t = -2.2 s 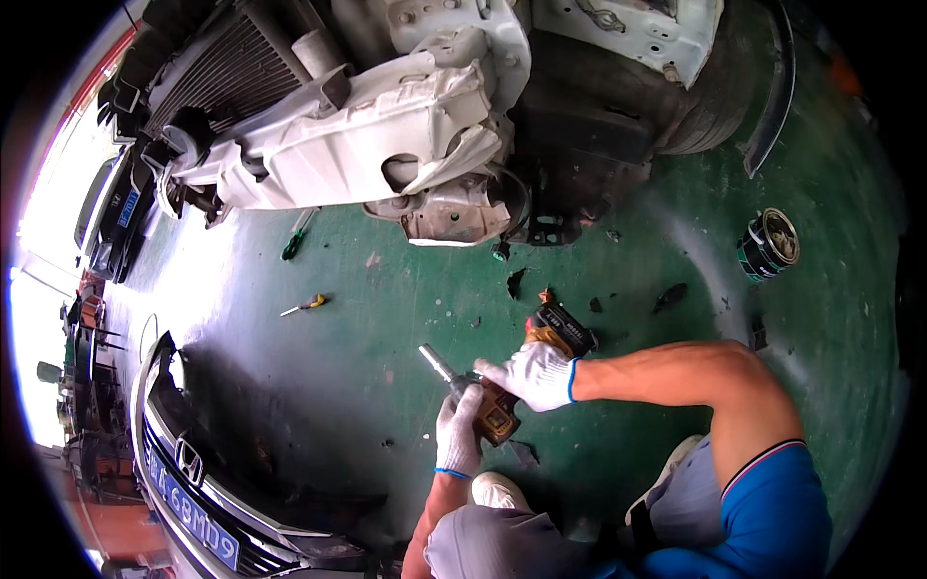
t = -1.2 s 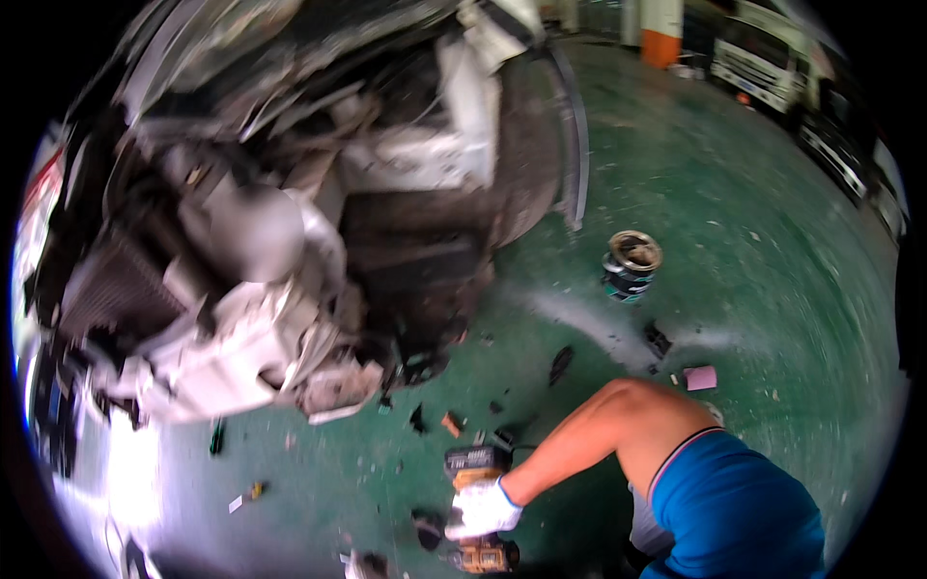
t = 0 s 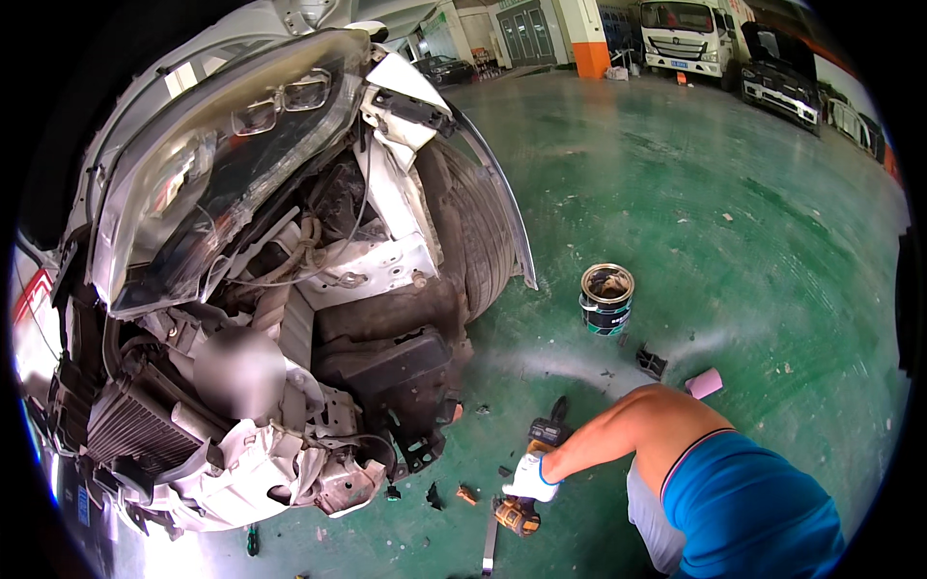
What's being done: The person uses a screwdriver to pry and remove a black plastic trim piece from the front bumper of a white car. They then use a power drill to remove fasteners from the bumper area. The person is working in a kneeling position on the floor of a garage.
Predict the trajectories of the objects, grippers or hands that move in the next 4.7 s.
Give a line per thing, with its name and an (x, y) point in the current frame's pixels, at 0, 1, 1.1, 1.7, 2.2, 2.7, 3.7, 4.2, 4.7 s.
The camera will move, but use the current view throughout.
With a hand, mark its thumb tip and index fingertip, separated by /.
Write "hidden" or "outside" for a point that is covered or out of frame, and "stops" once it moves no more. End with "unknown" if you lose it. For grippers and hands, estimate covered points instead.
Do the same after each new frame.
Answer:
orange and black cordless impact driver: (530, 481) (534, 493) (529, 498) (522, 474) (525, 477) (531, 471) (528, 474) (509, 479) (523, 471)
yellow and gray screwdriver: outside outside outside outside outside outside outside outside (406, 485)
left hand: outside outside outside outside outside outside/(304, 572) outside outside (454, 555)/(407, 537)
right hand: (541, 493)/(511, 489) (551, 502)/(551, 499) (554, 505)/(554, 501) (546, 481)/(524, 447) (551, 473)/(527, 443) (560, 472)/(537, 437) (556, 475)/(533, 441) (537, 488)/(527, 463) (426, 523)/(411, 497)

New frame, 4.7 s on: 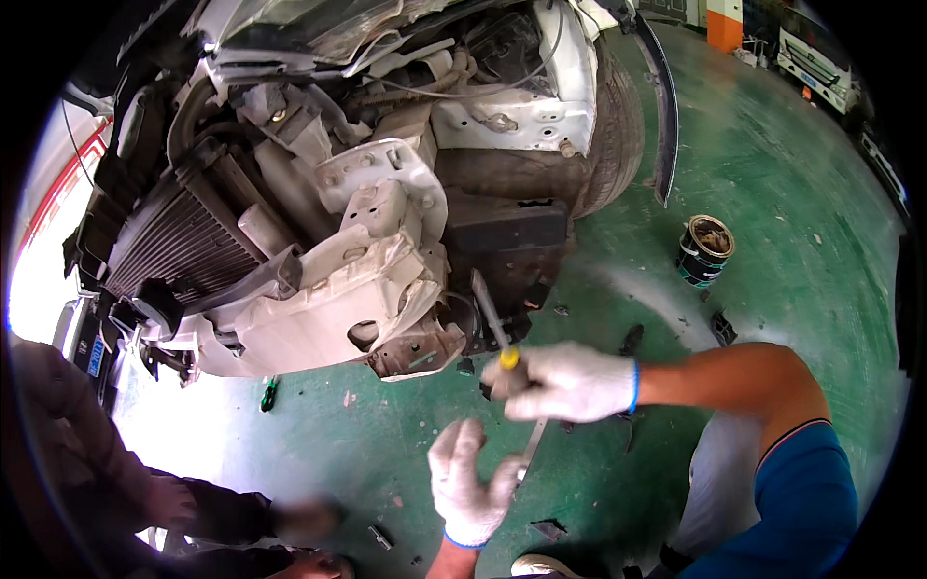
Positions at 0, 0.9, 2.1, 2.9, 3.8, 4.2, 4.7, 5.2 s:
orange and black cordless impact driver: (597, 377) (653, 351) stops
yellow and gray screwdriver: (507, 355) (694, 295) hidden (647, 26) outside (642, 5) outside outside
left hand: (514, 455)/(474, 423) (393, 254)/(364, 234) (348, 290)/(335, 274) (365, 278)/(357, 264) (365, 277)/(360, 264) (359, 281)/(354, 267) (362, 283)/(357, 268) (361, 283)/(360, 255)
right hand: (511, 409)/(495, 374) (705, 307)/(703, 294) (677, 308)/(676, 309) (666, 44)/(660, 29) (664, 16)/(661, 0) (660, 29)/(658, 15) outside (652, 7)/outside

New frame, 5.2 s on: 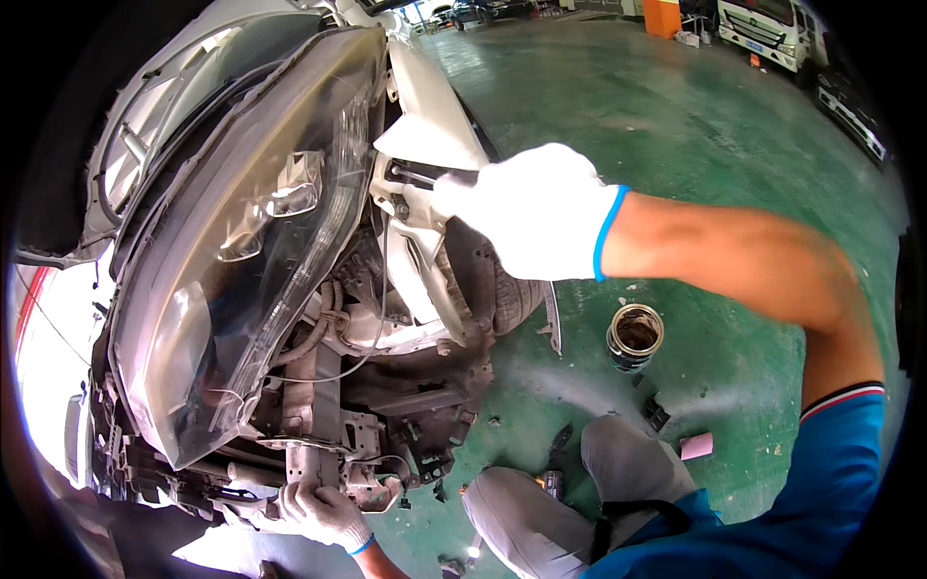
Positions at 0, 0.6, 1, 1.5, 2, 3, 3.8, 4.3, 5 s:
yellow and gray screwdriver: (435, 182) (438, 179) (435, 183) (456, 176) (454, 184) (457, 194) (467, 181) (459, 181) (458, 187)
small metal screw: (395, 171) (396, 171) (393, 176) (396, 173) (396, 175) (399, 189) (406, 179) stops
right hand: (486, 220)/(463, 201) (484, 197)/(470, 181) (475, 215)/(475, 199) (476, 185)/(500, 157) (476, 206)/(482, 160) (467, 165)/(475, 124) (493, 194)/(494, 146) (491, 195)/(496, 167) (485, 223)/(472, 192)

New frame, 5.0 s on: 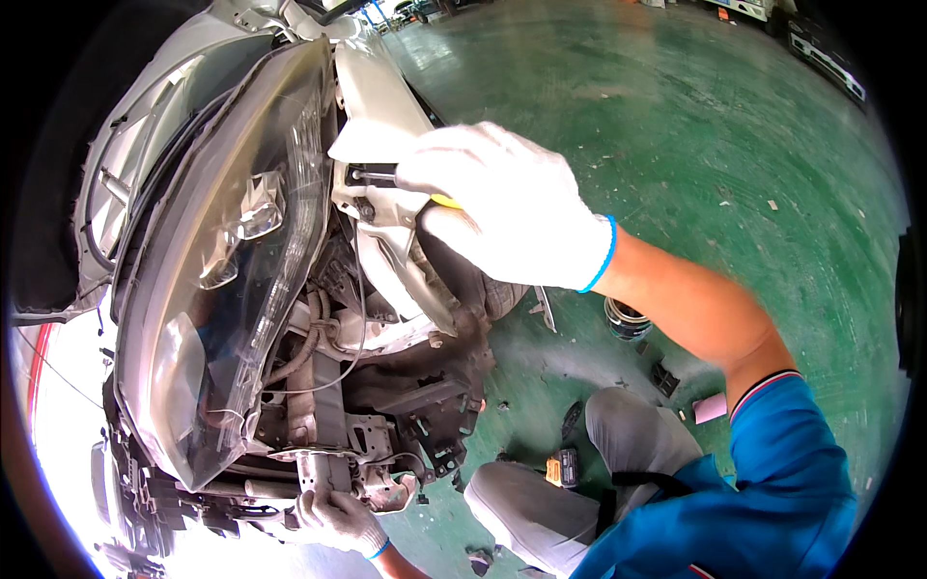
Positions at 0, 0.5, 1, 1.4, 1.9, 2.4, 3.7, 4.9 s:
yellow and gray screwdriver: (403, 179) (406, 179) (392, 183) (386, 179) (400, 179) hidden hidden (437, 153)
left hand: (323, 499)/(317, 488) (360, 280)/(340, 258) (375, 192)/(360, 177) (377, 200)/(358, 181) (376, 195)/(347, 186) (352, 197)/(334, 188) (357, 181)/(338, 169) (359, 175)/(353, 163)
right hand: (436, 211)/(416, 183) (443, 206)/(429, 167) (428, 221)/(412, 188) (420, 224)/(408, 184) (422, 223)/(422, 176) (401, 228)/(406, 204) (428, 180)/(440, 178) (460, 141)/(467, 104)

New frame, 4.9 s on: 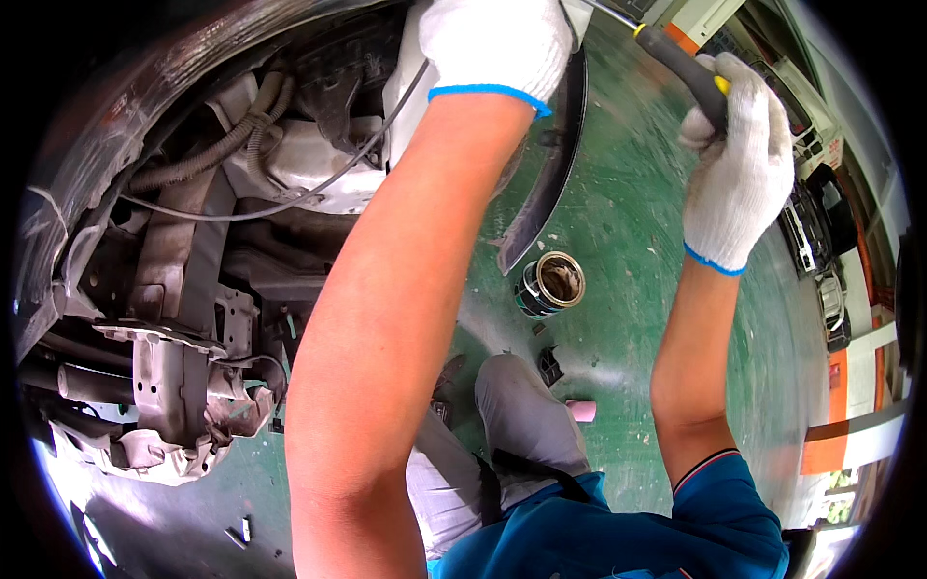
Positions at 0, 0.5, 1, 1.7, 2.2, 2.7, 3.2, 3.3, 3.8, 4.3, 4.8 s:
yellow and gray screwdriver: (663, 49) (680, 58) (670, 278) (632, 391) (596, 389) (641, 301) (584, 308) (589, 307) (633, 307) (686, 244) (700, 235)
left hand: outside outside (535, 200)/(513, 201) (523, 294)/(518, 287) (470, 300)/(454, 279) (499, 69)/(503, 24) (472, 13)/outside (470, 6)/outside (474, 3)/outside (498, 34)/outside (572, 112)/(556, 69)
right hand: (731, 80)/(729, 60) (711, 76)/(716, 62) (676, 307)/(690, 283) (645, 399)/(643, 394) (598, 389)/(601, 386) (647, 334)/(648, 309) (589, 342)/(591, 307) (594, 341)/(596, 308) (647, 329)/(638, 310) (720, 260)/(694, 258) (728, 239)/(700, 248)

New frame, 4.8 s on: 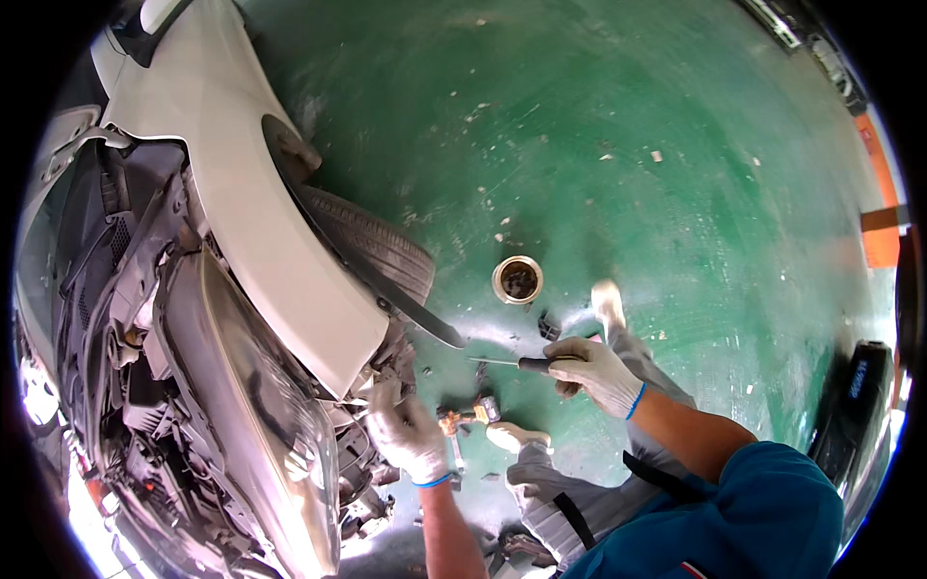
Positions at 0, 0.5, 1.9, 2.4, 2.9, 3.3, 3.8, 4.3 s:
yellow and gray screwdriver: (532, 365) (565, 248) (415, 259) (418, 261) (429, 267) (433, 284) (431, 274) (434, 275)
black plastic wheel arch trim: (355, 268) (318, 302) (372, 267) (369, 267) (370, 263) stops
left hand: (409, 397)/(386, 381) (398, 329)/(393, 339) (413, 285)/(420, 283) (412, 288)/(422, 287) (416, 284)/(417, 287) (417, 279)/(422, 287) (421, 281)/(406, 286) (384, 307)/(397, 294)
right hand: (551, 367)/(545, 354) (581, 252)/(570, 246) (449, 264)/(421, 233) (457, 262)/(424, 229) (455, 258)/(443, 252) (480, 273)/(435, 275) (463, 263)/(431, 249) (476, 268)/(445, 247)

